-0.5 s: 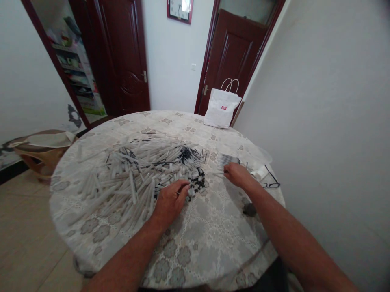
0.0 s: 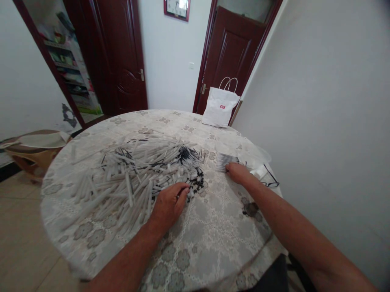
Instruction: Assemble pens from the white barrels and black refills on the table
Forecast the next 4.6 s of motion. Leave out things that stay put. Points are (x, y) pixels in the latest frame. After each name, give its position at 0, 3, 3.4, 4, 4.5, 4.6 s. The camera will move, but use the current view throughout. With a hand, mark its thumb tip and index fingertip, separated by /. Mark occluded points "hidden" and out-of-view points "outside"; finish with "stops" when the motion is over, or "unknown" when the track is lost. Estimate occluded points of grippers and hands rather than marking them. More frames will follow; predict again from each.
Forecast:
left hand: (187, 190)/(190, 188) (183, 184)/(185, 183) (174, 178)/(177, 182) (177, 178)/(174, 179) (172, 177)/(168, 178) (170, 177)/(168, 177)
right hand: (229, 172)/(228, 172) (194, 181)/(196, 178) (208, 172)/(205, 170) (214, 177)/(213, 177) (222, 171)/(221, 170) (219, 174)/(218, 173)

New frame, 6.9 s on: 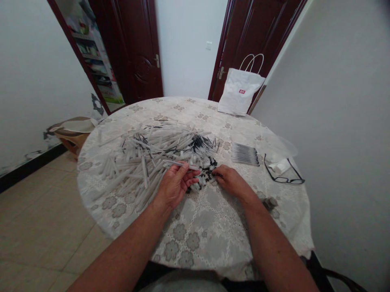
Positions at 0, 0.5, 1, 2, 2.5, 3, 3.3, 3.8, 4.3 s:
white pen barrel: (185, 165) (184, 165) (184, 167) (183, 168) (185, 169) (185, 169) (187, 170) (185, 170) (203, 169)
small black pen tip: hidden (216, 172) (204, 170) (205, 171) (205, 172) (205, 172) hidden hidden hidden
left hand: (190, 165)/(187, 166) (190, 165)/(186, 166) (193, 168)/(189, 167) (197, 170)/(195, 170) (198, 171)/(196, 170) (198, 172)/(196, 171) (198, 172)/(195, 172) (199, 172)/(196, 172) (199, 180)/(200, 178)
right hand: (217, 177)/(212, 176) (219, 177)/(215, 176) (206, 173)/(207, 171) (209, 172)/(205, 176) unknown

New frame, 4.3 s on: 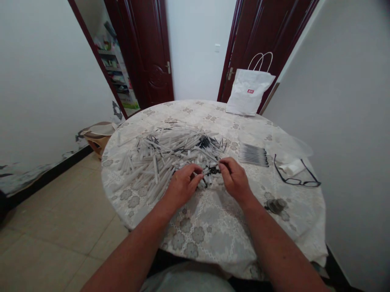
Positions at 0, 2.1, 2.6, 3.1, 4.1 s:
white pen barrel: (207, 167) (212, 155) (216, 156) (213, 157) (205, 160)
left hand: (203, 177)/(205, 175) (195, 155)/(195, 153) (197, 157)/(194, 157) (192, 153)/(189, 154) (192, 152)/(193, 152)
right hand: (222, 166)/(219, 165) (231, 163)/(228, 161) (236, 161)/(233, 159) unknown

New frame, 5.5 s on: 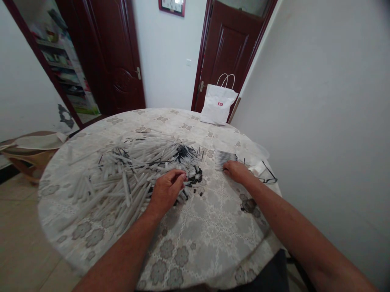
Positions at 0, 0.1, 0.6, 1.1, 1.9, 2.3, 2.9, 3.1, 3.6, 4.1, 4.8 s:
white pen barrel: hidden hidden hidden hidden (141, 203) (143, 203) (176, 185) (183, 168) (172, 173) (168, 173) (168, 173)
left hand: (185, 175)/(186, 177) (184, 175)/(185, 176) (179, 172)/(181, 174) (181, 176)/(184, 175) (137, 229)/(134, 230) (140, 226)/(135, 230) (171, 200)/(172, 198) (187, 184)/(188, 183) (183, 176)/(180, 176) stops
right hand: (226, 171)/(226, 171) (226, 170)/(226, 170) (213, 177)/(213, 177) (196, 188)/(196, 185) (198, 183)/(197, 181) (199, 182)/(195, 179) (204, 175)/(203, 173) (210, 171)/(210, 168) (195, 171)/(195, 170) (200, 168)/(200, 169) (200, 165)/(200, 165)

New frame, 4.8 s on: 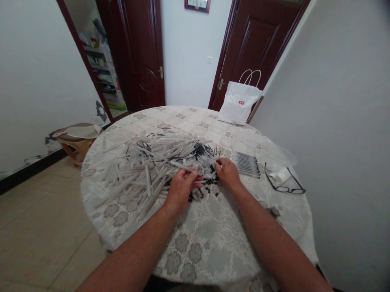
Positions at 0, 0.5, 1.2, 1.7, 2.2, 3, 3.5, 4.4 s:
white pen barrel: (186, 169) (185, 168) (185, 167) (184, 166) (198, 176) (189, 170) (188, 168) (190, 171)
black ink refill: (218, 156) (216, 159) (218, 167) (210, 168) hidden hidden hidden hidden
small black pen tip: hidden hidden hidden hidden hidden hidden (216, 180) (209, 173)
left hand: (198, 171)/(195, 172) (196, 170)/(194, 171) (193, 168)/(191, 168) (193, 168)/(191, 168) (207, 180)/(205, 180) (197, 170)/(194, 172) (197, 170)/(194, 171) (201, 173)/(198, 172)
right hand: (216, 164)/(216, 163) (219, 166)/(220, 169) (236, 167)/(234, 170) (228, 172)/(225, 173) (211, 189)/(213, 191) (224, 179)/(218, 176) (217, 184)/(215, 184) (210, 177)/(210, 174)

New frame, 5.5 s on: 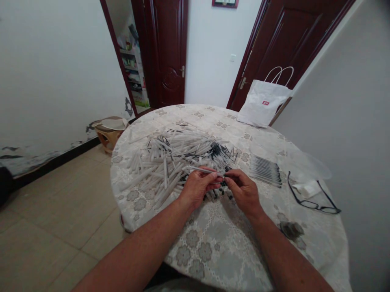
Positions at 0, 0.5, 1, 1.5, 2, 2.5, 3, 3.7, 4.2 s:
left hand: (218, 174)/(215, 172) (219, 175)/(217, 173) (220, 176)/(218, 173) (222, 178)/(219, 174) (223, 177)/(219, 174) (222, 177)/(219, 174) (223, 177)/(220, 175) (227, 177)/(223, 174) (226, 184)/(224, 183)

